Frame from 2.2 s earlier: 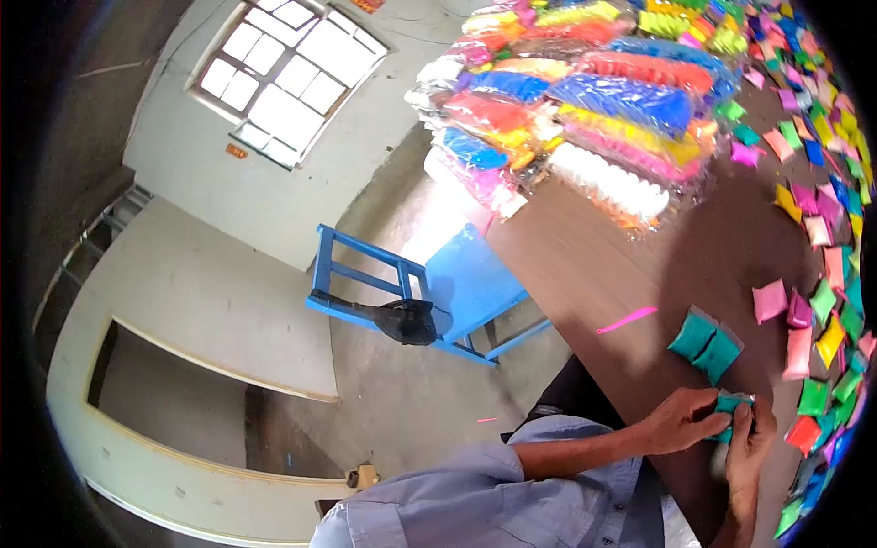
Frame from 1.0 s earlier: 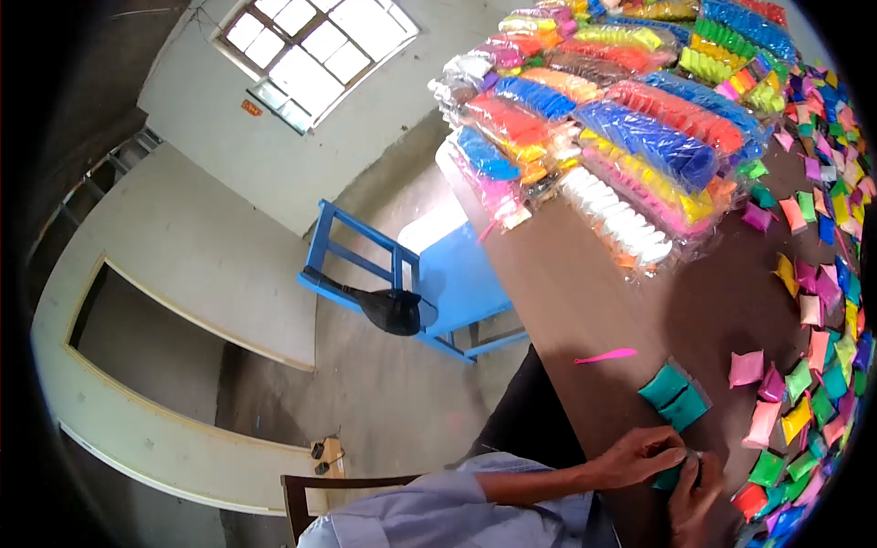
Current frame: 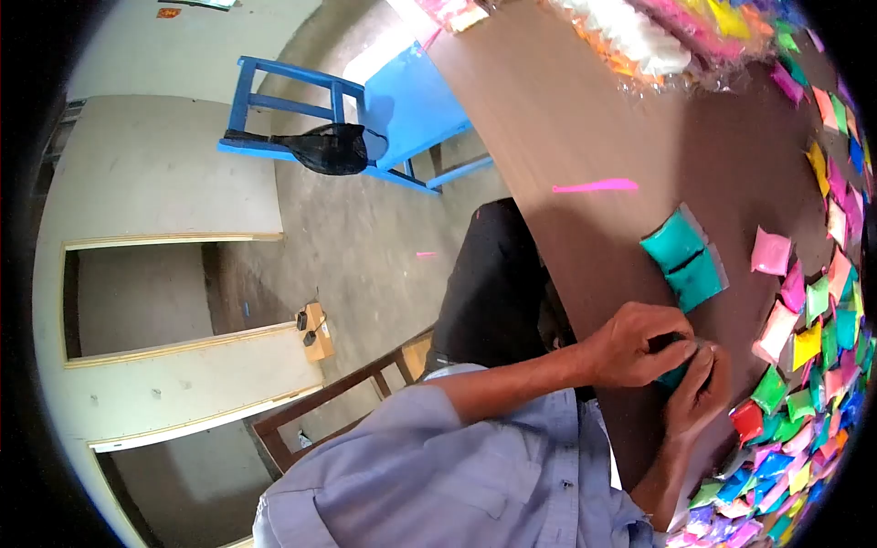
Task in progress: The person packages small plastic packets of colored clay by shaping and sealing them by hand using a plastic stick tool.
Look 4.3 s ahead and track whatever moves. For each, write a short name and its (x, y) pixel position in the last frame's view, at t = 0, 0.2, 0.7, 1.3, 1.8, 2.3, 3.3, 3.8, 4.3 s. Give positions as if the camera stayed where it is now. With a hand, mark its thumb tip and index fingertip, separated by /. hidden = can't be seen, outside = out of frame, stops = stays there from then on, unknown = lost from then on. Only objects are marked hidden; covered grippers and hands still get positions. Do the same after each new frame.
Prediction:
teal clay packet: (674, 370) (674, 370) (675, 370) (678, 374) (683, 377) (672, 378) (678, 368) (683, 356) (692, 341)
left hand: (684, 349)/(683, 342) (685, 348)/(685, 341) (686, 348)/(685, 341) (687, 354)/(685, 348) (680, 360)/(686, 353) (681, 352)/(677, 351) (677, 351)/(662, 356) (677, 350)/(668, 348) (682, 353)/(690, 340)
right hand: (709, 349)/(698, 350) (708, 349)/(699, 351) (709, 347)/(699, 348) (703, 355)/(696, 361) (695, 364)/(694, 366) (702, 369)/(699, 366) (704, 361)/(699, 358) (696, 361)/(694, 360) (692, 369)/(697, 355)

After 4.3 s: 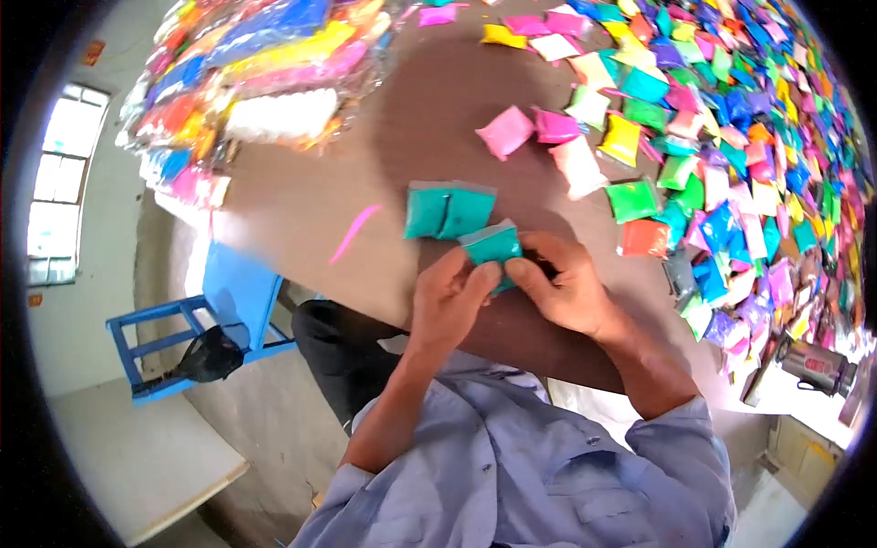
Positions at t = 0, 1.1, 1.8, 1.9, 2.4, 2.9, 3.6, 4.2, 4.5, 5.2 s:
teal clay packet: (493, 252) (509, 268) (509, 286) (506, 282) (499, 270) (504, 279) (497, 264) (496, 260) (498, 266) (504, 273)
left hand: (496, 268)/(499, 253) (503, 277)/(503, 268) (492, 267)/(495, 266) (485, 264)/(489, 261) (476, 265)/(478, 262) (476, 266)/(481, 266) (477, 265)/(485, 263) (463, 263)/(469, 267) (475, 265)/(482, 255) (488, 263)/(490, 260)
right hand: (512, 268)/(508, 255) (519, 260)/(516, 255) (513, 265)/(514, 259) (510, 270)/(511, 260) (507, 284)/(510, 261) (509, 293)/(514, 277) (511, 275)/(510, 261) (514, 270)/(510, 261) (510, 272)/(506, 262) (508, 284)/(508, 269)

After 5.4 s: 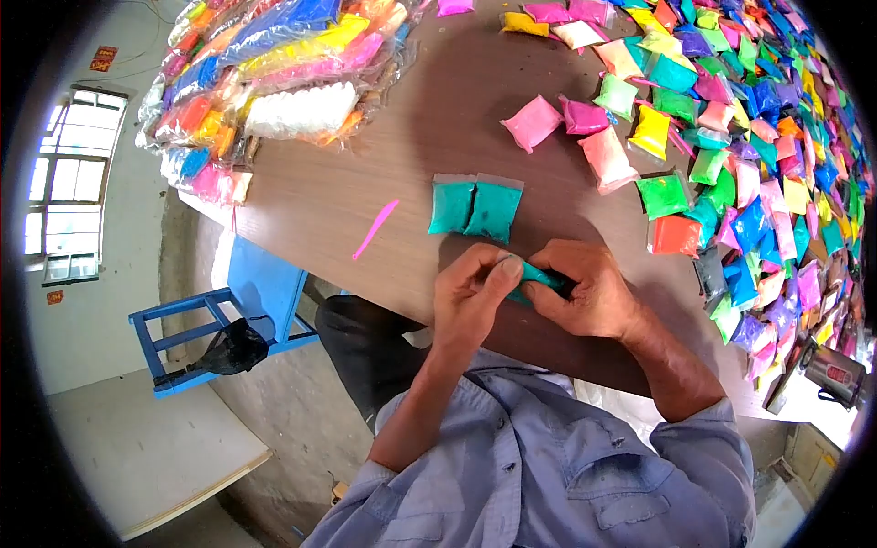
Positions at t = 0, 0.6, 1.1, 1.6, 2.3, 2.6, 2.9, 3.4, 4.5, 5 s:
teal clay packet: (533, 278) (526, 263) (520, 253) (520, 254) (522, 249) (527, 246) (528, 247) (535, 259) (529, 278) (537, 279)
left hand: (511, 265)/(514, 261) (503, 260)/(511, 252) (508, 261)/(513, 247) (524, 267)/(522, 243) (533, 284)/(529, 249) (539, 282)/(533, 257) (533, 284)/(531, 260) (529, 273)/(522, 274) (383, 248)/(369, 239) (366, 250)/(368, 249)
right hand: (533, 285)/(535, 271) (535, 273)/(534, 261) (538, 268)/(531, 253) (538, 261)/(535, 248) (539, 258)/(534, 247) (542, 252)/(537, 244) (543, 253)/(539, 242) (544, 257)/(543, 254) (540, 258)/(540, 252) (557, 281)/(569, 241)

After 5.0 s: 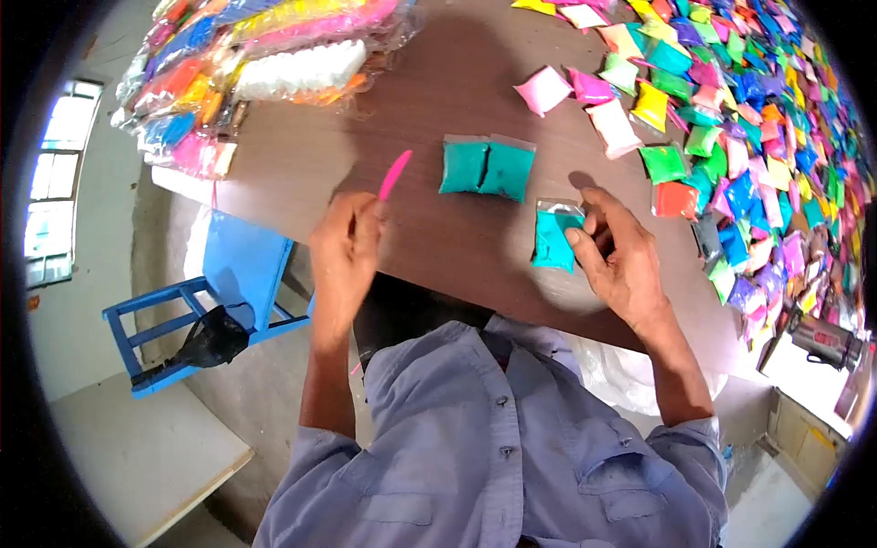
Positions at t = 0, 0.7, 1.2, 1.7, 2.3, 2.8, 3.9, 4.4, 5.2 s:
teal clay packet: (556, 236) (559, 254) (564, 268) (566, 272) (562, 271) (565, 272) (584, 291) (571, 284) (573, 278)
pink plastic stick tool: (389, 184) (521, 250) (545, 240) (570, 231) (548, 265) (567, 232) (589, 259) (576, 247) hidden
left hand: (374, 210)/(375, 210) (502, 260)/(504, 252) (530, 253)/(527, 252) (555, 241)/(551, 241) (528, 277)/(521, 276) (550, 245)/(545, 247) (568, 274)/(563, 270) (562, 266)/(552, 270) (547, 296)/(542, 296)
right hand: (576, 237)/(587, 198) (569, 290)/(566, 271) (575, 300)/(571, 285) (576, 301)/(569, 289) (573, 303)/(570, 289) (575, 300)/(572, 289) (600, 303)/(615, 286) (583, 302)/(592, 291) (584, 298)/(593, 288)

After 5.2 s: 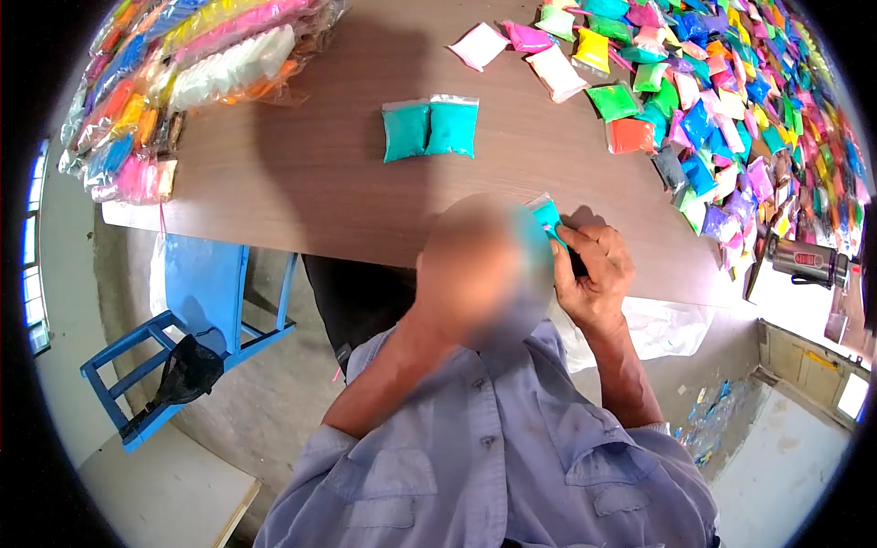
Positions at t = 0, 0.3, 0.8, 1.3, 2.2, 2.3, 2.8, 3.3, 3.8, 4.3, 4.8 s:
teal clay packet: (540, 227) (540, 229) (542, 229) (539, 236) (503, 129) (501, 126) (467, 123) (424, 113) stops
pink plastic stick tool: hidden hidden (439, 216) (291, 138) stops
teal clay packet: (406, 130) (406, 130) (406, 130) (406, 130) (406, 130) (406, 130) (391, 126) (346, 118) stops
teal clay packet: (452, 126) (452, 126) (452, 126) (452, 126) (452, 126) (452, 126) (430, 125) (383, 113) stops
left hand: (516, 248)/(510, 249) (506, 256)/(505, 256) (428, 237)/(423, 239) (283, 150)/(284, 153) (278, 154)/(282, 160) (277, 155)/(282, 161) (277, 155)/(283, 159) (276, 156)/(281, 163) (279, 153)/(284, 160) stops
right hand: (555, 245)/(563, 233) (555, 244)/(563, 233) (552, 259)/(564, 225) (527, 276)/(527, 230) (482, 159)/(485, 129) (471, 163)/(478, 130) (425, 159)/(414, 126) (395, 150)/(390, 105) (499, 150)/(502, 119) (547, 156)/(550, 136) (614, 4)/outside

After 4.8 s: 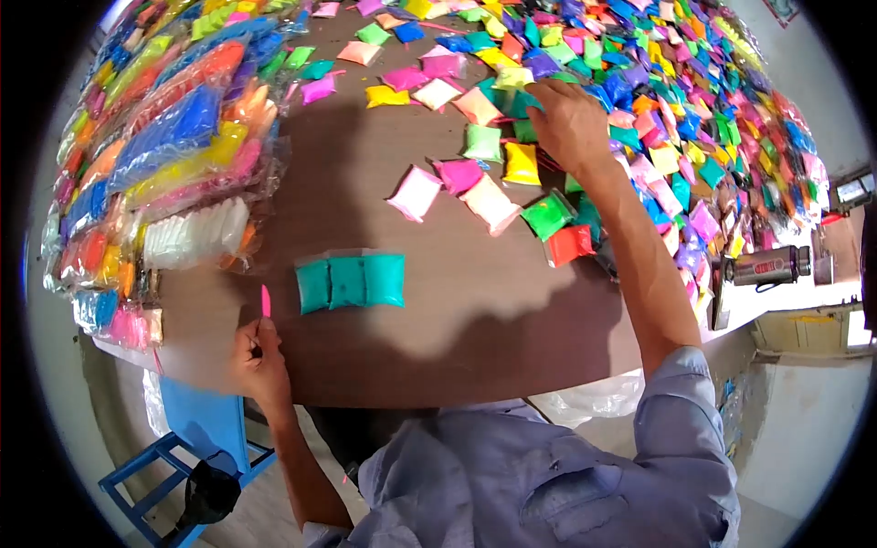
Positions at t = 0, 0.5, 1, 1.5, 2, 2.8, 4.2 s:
pink plastic stick tool: (266, 308) (267, 308) (278, 313) (296, 340) stops
teal clay packet: (525, 104) (550, 117) (490, 288) (460, 300) (462, 311) (459, 299) (459, 305)
left hand: (265, 321)/(268, 326) (266, 322)/(270, 326) (279, 327)/(275, 325) (376, 350)/(366, 339) (458, 299)/(460, 303) (488, 299)/(481, 319) (467, 298)/(469, 300)
right hand: (535, 110)/(531, 90) (542, 117)/(544, 99) (506, 297)/(503, 267) (467, 293)/(458, 295) (480, 284)/(472, 283) (488, 281)/(481, 282) (490, 285)/(485, 284)

